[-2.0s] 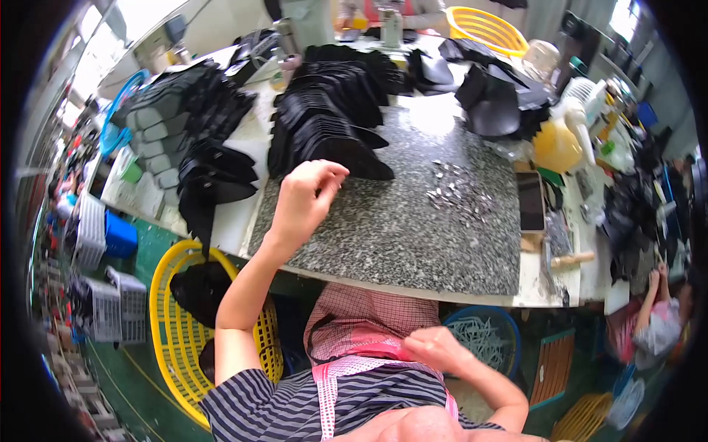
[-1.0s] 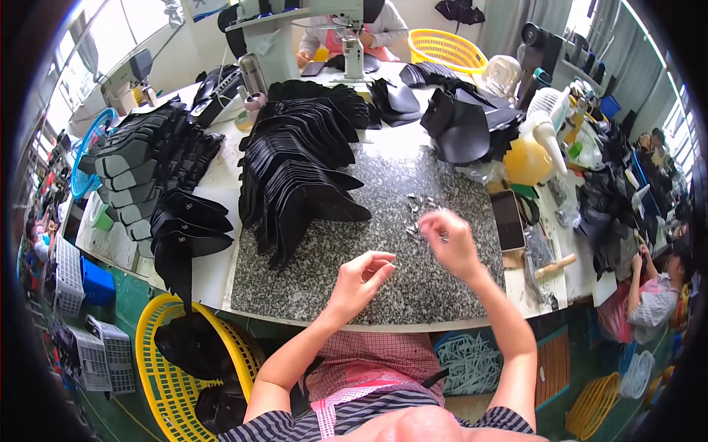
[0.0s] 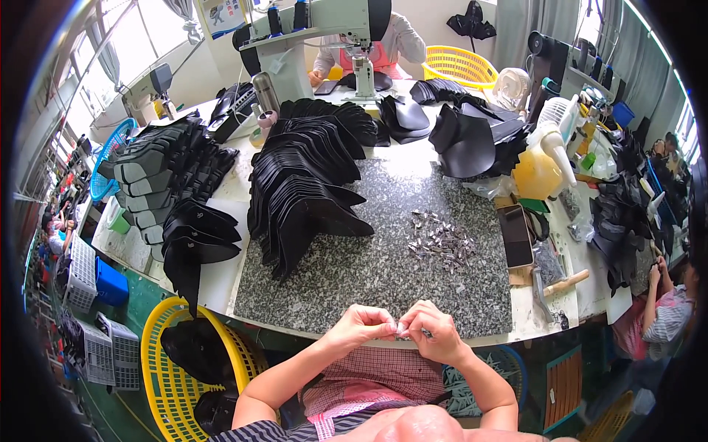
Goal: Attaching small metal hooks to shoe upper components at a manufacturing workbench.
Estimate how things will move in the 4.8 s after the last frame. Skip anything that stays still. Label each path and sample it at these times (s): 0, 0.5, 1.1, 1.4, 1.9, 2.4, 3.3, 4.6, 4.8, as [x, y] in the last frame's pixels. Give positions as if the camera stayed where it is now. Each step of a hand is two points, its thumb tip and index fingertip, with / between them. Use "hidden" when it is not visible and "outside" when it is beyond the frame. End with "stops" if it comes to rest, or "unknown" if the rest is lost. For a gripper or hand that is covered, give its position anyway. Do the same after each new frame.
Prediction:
black leather shoe upper: [315, 219] [315, 219] [315, 219] [315, 219] [341, 224] [352, 336] [365, 345] [371, 348] [341, 336]
small metal hook: [398, 329] [394, 324] [375, 332] [385, 314] [401, 315] [390, 312] [397, 317] hidden hidden
left hand: [393, 325]/[396, 328] [391, 318]/[397, 325] [371, 332]/[373, 330] [359, 286]/[346, 269] [337, 224]/[326, 209] [368, 313]/[371, 301] [384, 323]/[390, 314] [364, 345]/[369, 335] [339, 337]/[337, 323]
right hand: [407, 329]/[410, 332] [404, 325]/[409, 327] [380, 333]/[391, 337] [386, 310]/[395, 317] [407, 316]/[410, 308] [394, 313]/[417, 297] [397, 317]/[426, 306] [397, 332]/[406, 321] [372, 322]/[393, 316]

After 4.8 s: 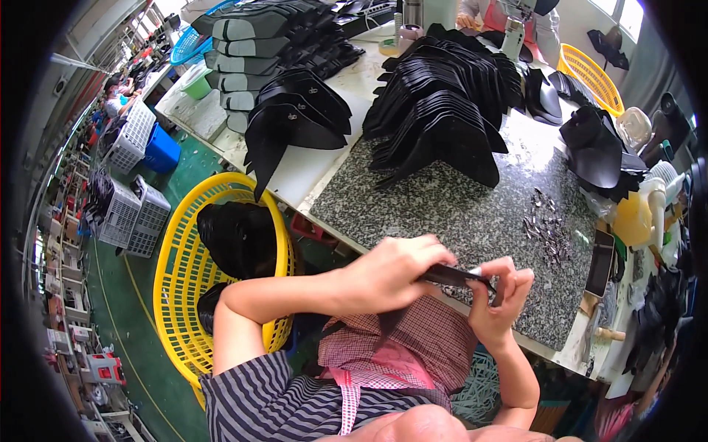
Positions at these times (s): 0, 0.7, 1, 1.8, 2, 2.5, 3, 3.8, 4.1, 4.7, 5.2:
black leather shoe upper: [431, 282] [314, 115] [290, 132] stops
black leather shoe upper: [448, 146] [448, 146] [448, 146] [448, 146] [448, 146] [448, 146] [448, 146] [457, 144] [466, 188] [436, 301] [439, 300]
small metal hook: hidden hidden [547, 202] [522, 256] [497, 276] [494, 312] [487, 330] [475, 299] [482, 286] [492, 288] [493, 293]
left hand: [439, 283]/[445, 267] [305, 111]/[316, 79] [450, 201]/[468, 184] [514, 268]/[519, 254] [493, 281]/[494, 276] [489, 308]/[493, 308] [486, 326]/[492, 326] [451, 142]/[454, 116] [466, 191]/[467, 175] [477, 289]/[489, 277] [468, 295]/[489, 287]
right hand: [470, 280]/[498, 283] [554, 237]/[565, 221] [547, 207]/[549, 196] [522, 261]/[537, 241] [501, 283]/[508, 271] [502, 310]/[512, 313] [492, 334]/[500, 340] [485, 300]/[492, 308] [488, 290]/[500, 295] [496, 286]/[534, 292] [490, 295]/[532, 301]

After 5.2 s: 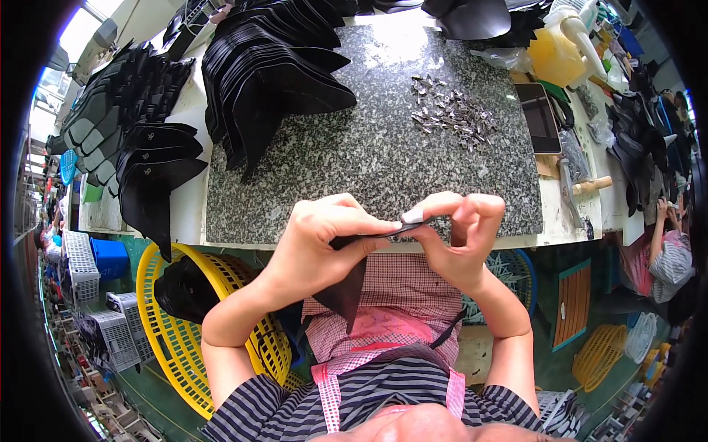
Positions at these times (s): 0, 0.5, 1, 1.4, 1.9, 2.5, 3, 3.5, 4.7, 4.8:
black leather shoe upper: [354, 260] [384, 248] [380, 243] [383, 252] [157, 193] hidden hidden hidden hidden hidden
stack of black shoe uppers: [157, 162] [157, 162] [157, 162] [157, 162] [157, 162] [150, 171] [201, 382] [205, 366] stops
left hand: [376, 242]/[393, 222] [379, 260]/[394, 248] [381, 285]/[392, 263] [359, 275]/[374, 261] [144, 197]/[132, 192] [152, 167]/[139, 145] [222, 377]/[211, 361] [211, 333]/[210, 333] [320, 355]/[315, 352] [318, 348]/[312, 343]
right hand: [403, 227]/[457, 212] [410, 240]/[444, 253] [413, 253]/[431, 240] [414, 245]/[435, 252] [416, 192]/[431, 178] [491, 158]/[495, 154] [504, 148]/[504, 142] [476, 164]/[480, 161] [441, 85]/[436, 83] [439, 81]/[433, 79]

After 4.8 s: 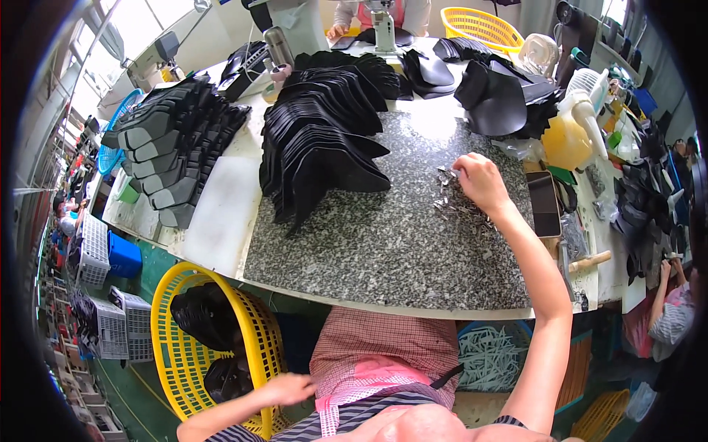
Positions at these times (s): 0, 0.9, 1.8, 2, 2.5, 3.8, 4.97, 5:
black leather shoe upper: [330, 173] [330, 173] [330, 173] [330, 173] [351, 169] [380, 312] [412, 290] [412, 291]
small metal hook: [454, 169] [429, 317] [448, 317] [431, 304] [420, 291] [427, 289] hidden hidden
left hand: [320, 388]/[315, 385] [424, 315]/[425, 314] [444, 317]/[443, 308] [419, 295]/[417, 291] [339, 163]/[326, 135] [403, 303]/[421, 288] [407, 324]/[421, 317] [409, 322]/[421, 317]
right hand: [463, 170]/[458, 168] [429, 325]/[450, 317] [445, 314]/[469, 322] [428, 303]/[450, 307] [427, 295]/[445, 279] [424, 290]/[467, 267] [437, 306]/[462, 304] [437, 305]/[464, 305]

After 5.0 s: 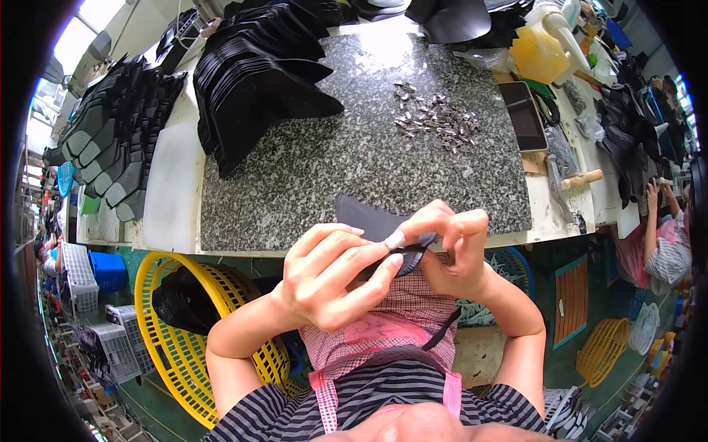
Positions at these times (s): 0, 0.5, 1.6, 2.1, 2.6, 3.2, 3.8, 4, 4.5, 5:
black leather shoe upper: [379, 229] [290, 248] [174, 161] stops
black leather shoe upper: [269, 97] [269, 97] [269, 97] [269, 97] [269, 97] [269, 97] [327, 184] [328, 232] [342, 247] [361, 224]
small metal hook: hidden hidden [364, 198] [399, 244] [395, 271] [377, 207] [381, 188] [379, 199] [386, 211] hidden
left hand: [381, 268]/[393, 260] [262, 238]/[264, 227] [357, 197]/[360, 192] [392, 244]/[393, 239] [393, 270]/[400, 263] [321, 142]/[306, 122] [328, 159]/[323, 138] [346, 207]/[354, 186] [363, 233]/[374, 206] [355, 229]/[362, 220]
right hand: [413, 241]/[447, 237] [362, 211]/[376, 187] [378, 200]/[376, 194] [406, 247]/[418, 231] [413, 284]/[419, 281] [391, 202]/[396, 209] [383, 195]/[414, 168] [388, 199]/[419, 177] [389, 209]/[429, 199] [386, 220]/[435, 222]

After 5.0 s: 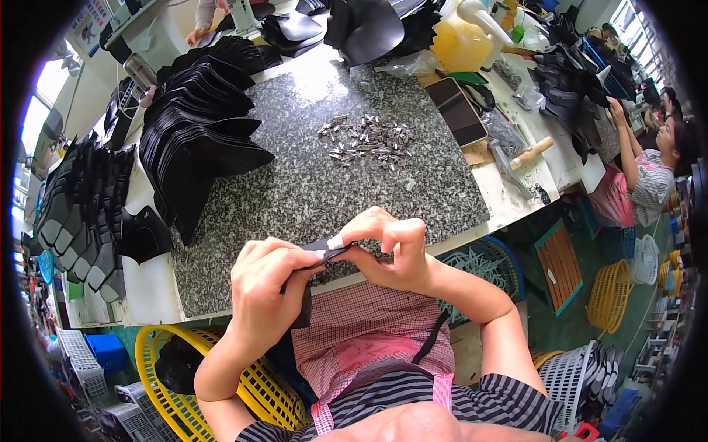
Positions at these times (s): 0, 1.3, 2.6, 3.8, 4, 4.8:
black leather shoe upper: [310, 265] [277, 282] [138, 261] [146, 256] stops
small metal hook: hidden hidden hidden [343, 222] [334, 237] [327, 270]
left hand: [311, 268]/[314, 259] [279, 288]/[276, 266] [125, 262]/[112, 257] [344, 227]/[338, 223] [334, 237]/[334, 231] [328, 268]/[324, 264]
right hand: [338, 253]/[382, 244] [320, 273]/[343, 257] [389, 185]/[390, 184] [353, 227]/[346, 206] [342, 246]/[324, 226] [349, 269]/[347, 263]

